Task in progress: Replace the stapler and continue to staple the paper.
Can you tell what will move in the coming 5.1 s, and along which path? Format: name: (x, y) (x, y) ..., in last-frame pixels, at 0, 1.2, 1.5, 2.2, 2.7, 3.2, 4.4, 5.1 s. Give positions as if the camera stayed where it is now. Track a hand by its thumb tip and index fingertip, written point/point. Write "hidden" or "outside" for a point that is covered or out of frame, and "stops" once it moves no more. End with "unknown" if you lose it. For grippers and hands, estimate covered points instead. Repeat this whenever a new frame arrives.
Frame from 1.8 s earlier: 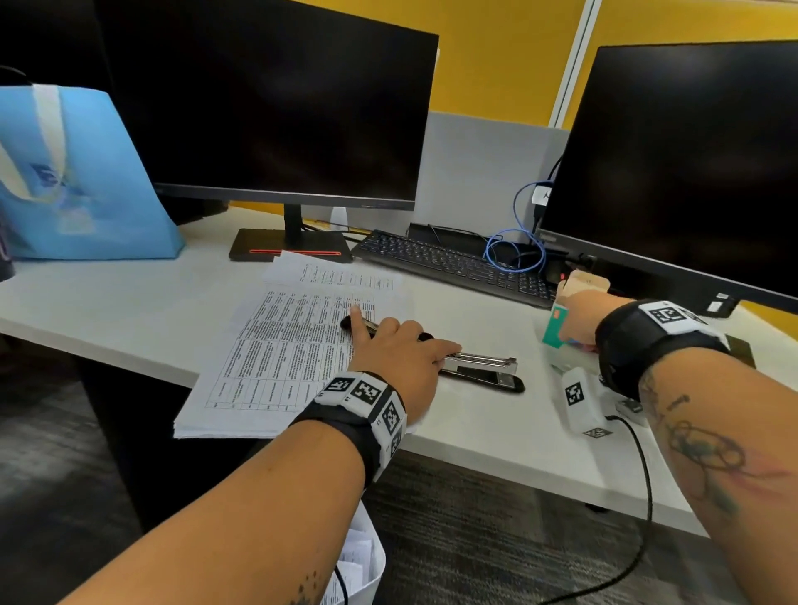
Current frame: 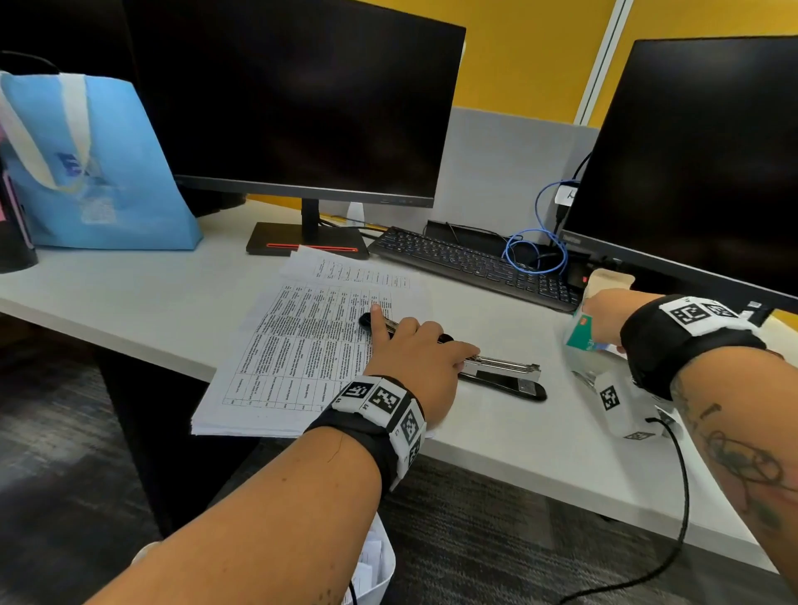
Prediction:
right hand: (588, 329)/(590, 322) (597, 335)/(598, 304) (589, 337)/(598, 314) (594, 326)/(601, 311) (591, 339)/(593, 318) (594, 321)/(594, 313) (589, 332)/(591, 315) (591, 280)/(595, 285)

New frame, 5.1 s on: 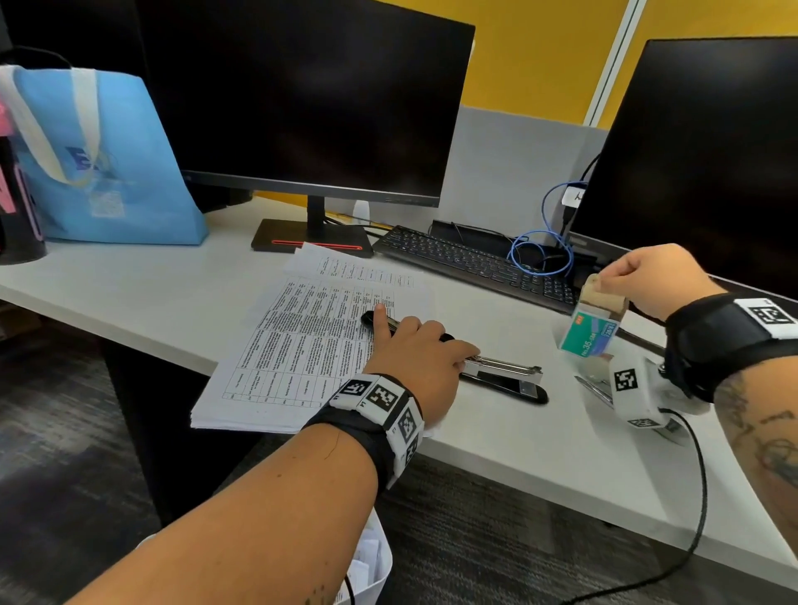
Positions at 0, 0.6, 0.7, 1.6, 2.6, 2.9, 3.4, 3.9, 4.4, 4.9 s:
small green staple box: (594, 318) (616, 318) stops
strip of staples: hidden (522, 308) (529, 308) (499, 356) (508, 328) (515, 336) (512, 354) (507, 360) hidden hidden
left hand: (453, 349)/(477, 341) (455, 348)/(477, 340) (455, 347)/(476, 340) (457, 345)/(473, 339) (456, 345)/(474, 338) (456, 345)/(474, 339) (455, 345)/(472, 339) (455, 345)/(473, 339) (460, 350)/(458, 306) (464, 352)/(462, 267)
right hand: (596, 282)/(599, 288) (531, 315)/(518, 291) (535, 316)/(523, 295) (507, 344)/(497, 347) (514, 324)/(505, 329) (524, 328)/(510, 320) (515, 354)/(510, 355) (512, 361)/(506, 360) (519, 391)/(514, 362) (512, 387)/(514, 382)

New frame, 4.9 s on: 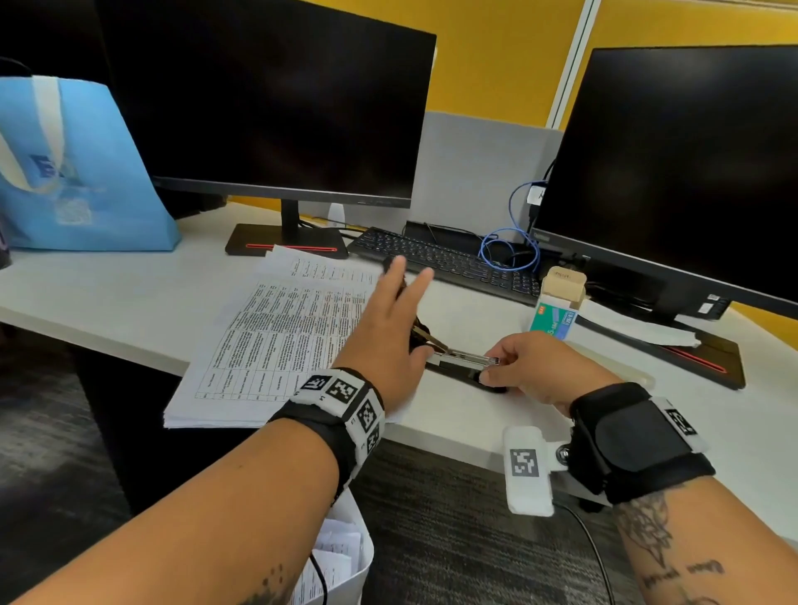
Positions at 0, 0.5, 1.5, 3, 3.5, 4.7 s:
black stapler: (451, 359) (461, 361) (445, 336) hidden hidden (463, 205)
set of printed sheets: (282, 336) (282, 336) (306, 330) (340, 413) (334, 423) (326, 433)
left hand: (432, 342)/(426, 262) (432, 355)/(455, 330) (323, 403)/(326, 375) (249, 307)/(271, 316) (279, 322)/(291, 299) (287, 318)/(285, 316)
right hand: (478, 374)/(480, 369) (466, 368)/(469, 352) (435, 335)/(469, 311) (451, 333)/(458, 318) (443, 333)/(455, 316) (416, 223)/(432, 219)

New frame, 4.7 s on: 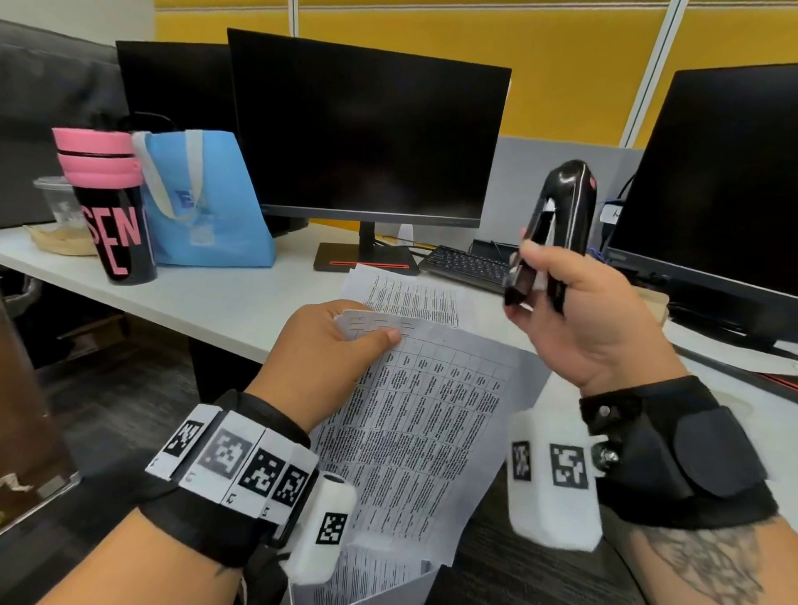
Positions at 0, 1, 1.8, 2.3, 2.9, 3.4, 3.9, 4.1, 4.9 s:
black stapler: (557, 233) (548, 257) (660, 267) (589, 263) (610, 256) (638, 257) (668, 259) (613, 263) (588, 262)
set of printed sheets: (421, 430) (441, 434) (463, 433) (465, 430) (469, 435) (471, 431) (474, 427) (469, 432) (461, 433)
left hand: (396, 327)/(394, 326) (460, 348)/(459, 332) (439, 359)/(469, 295) (457, 362)/(474, 299) (466, 367)/(475, 319) unknown
right hand: (513, 249)/(526, 245) (515, 213)/(492, 275) (675, 212)/(608, 237) (565, 216)/(525, 276) (583, 210)/(539, 278) unknown

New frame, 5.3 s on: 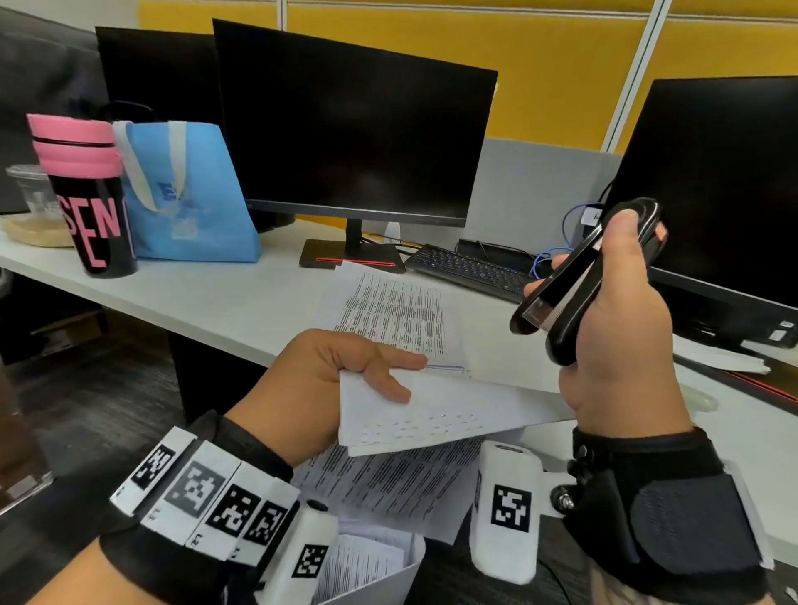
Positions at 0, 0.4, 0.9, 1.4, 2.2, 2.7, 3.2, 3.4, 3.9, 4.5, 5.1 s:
black stapler: (586, 278) (545, 366) (533, 379) (518, 395) stops
set of printed sheets: (430, 430) (369, 429) (349, 444) (336, 489) (337, 485) (344, 505) (341, 526) (339, 549) stops
set of printed sheets: (393, 316) (393, 316) (393, 316) (393, 316) (393, 316) (393, 316) (393, 316) (393, 316) (393, 316) (387, 304) (397, 344)
left hand: (392, 419)/(410, 391) (334, 356)/(340, 339) (313, 380)/(316, 360) (295, 455)/(292, 452) (290, 432)/(291, 428) (304, 453)/(308, 445) (298, 477)/(306, 456) (315, 443)/(310, 419) (344, 406)/(332, 357) (331, 362)/(326, 359) (298, 349)/(309, 369)
right hand: (618, 212)/(554, 243) (527, 328)/(532, 338) (459, 319)/(467, 307) (414, 439)/(383, 435) (418, 425)/(388, 415) (425, 448)/(405, 447) (413, 469)/(384, 449) (386, 431)/(367, 413) (428, 367)/(427, 335) (447, 333)/(436, 335) (456, 364)/(447, 348)

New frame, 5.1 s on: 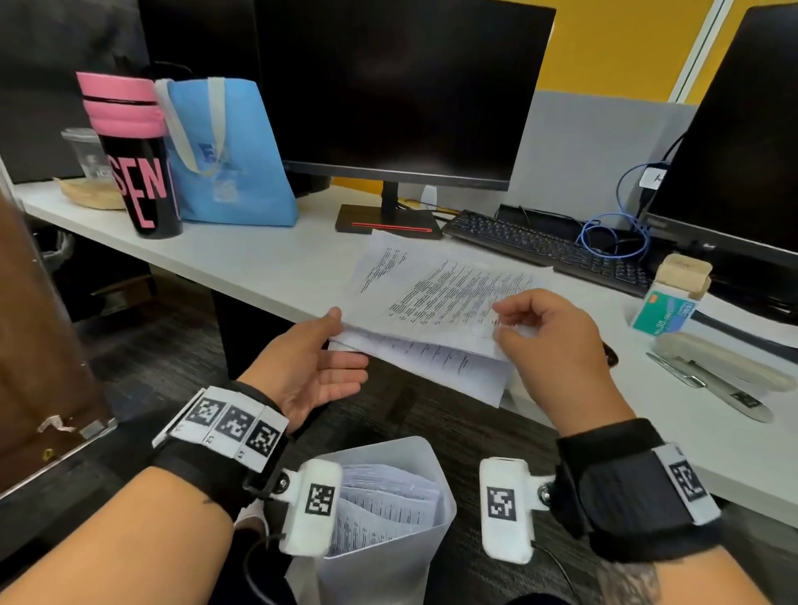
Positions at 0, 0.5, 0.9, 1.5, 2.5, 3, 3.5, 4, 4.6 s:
black stapler: (610, 354) (610, 354) (610, 354) hidden (632, 220) (566, 221) (587, 220) (610, 237) (641, 183)
set of printed sheets: (439, 306) (427, 337) (431, 372) (423, 384) (432, 400) (443, 399) (443, 419) (448, 430) (466, 434)
left hand: (338, 309)/(348, 330) (357, 361)/(340, 300) (342, 332)/(287, 279) (367, 308)/(374, 282) (402, 315)/(411, 305) (441, 313)/(452, 303) (463, 359)/(474, 328) (454, 357)/(473, 330) (541, 355)/(489, 337)
right hand: (500, 329)/(492, 311) (523, 313)/(558, 280) (498, 401)/(478, 353) (507, 339)/(497, 321) (596, 216)/(597, 226) (511, 205)/(510, 235) (529, 203)/(529, 250) (524, 211)/(526, 247) (523, 211)/(534, 260)

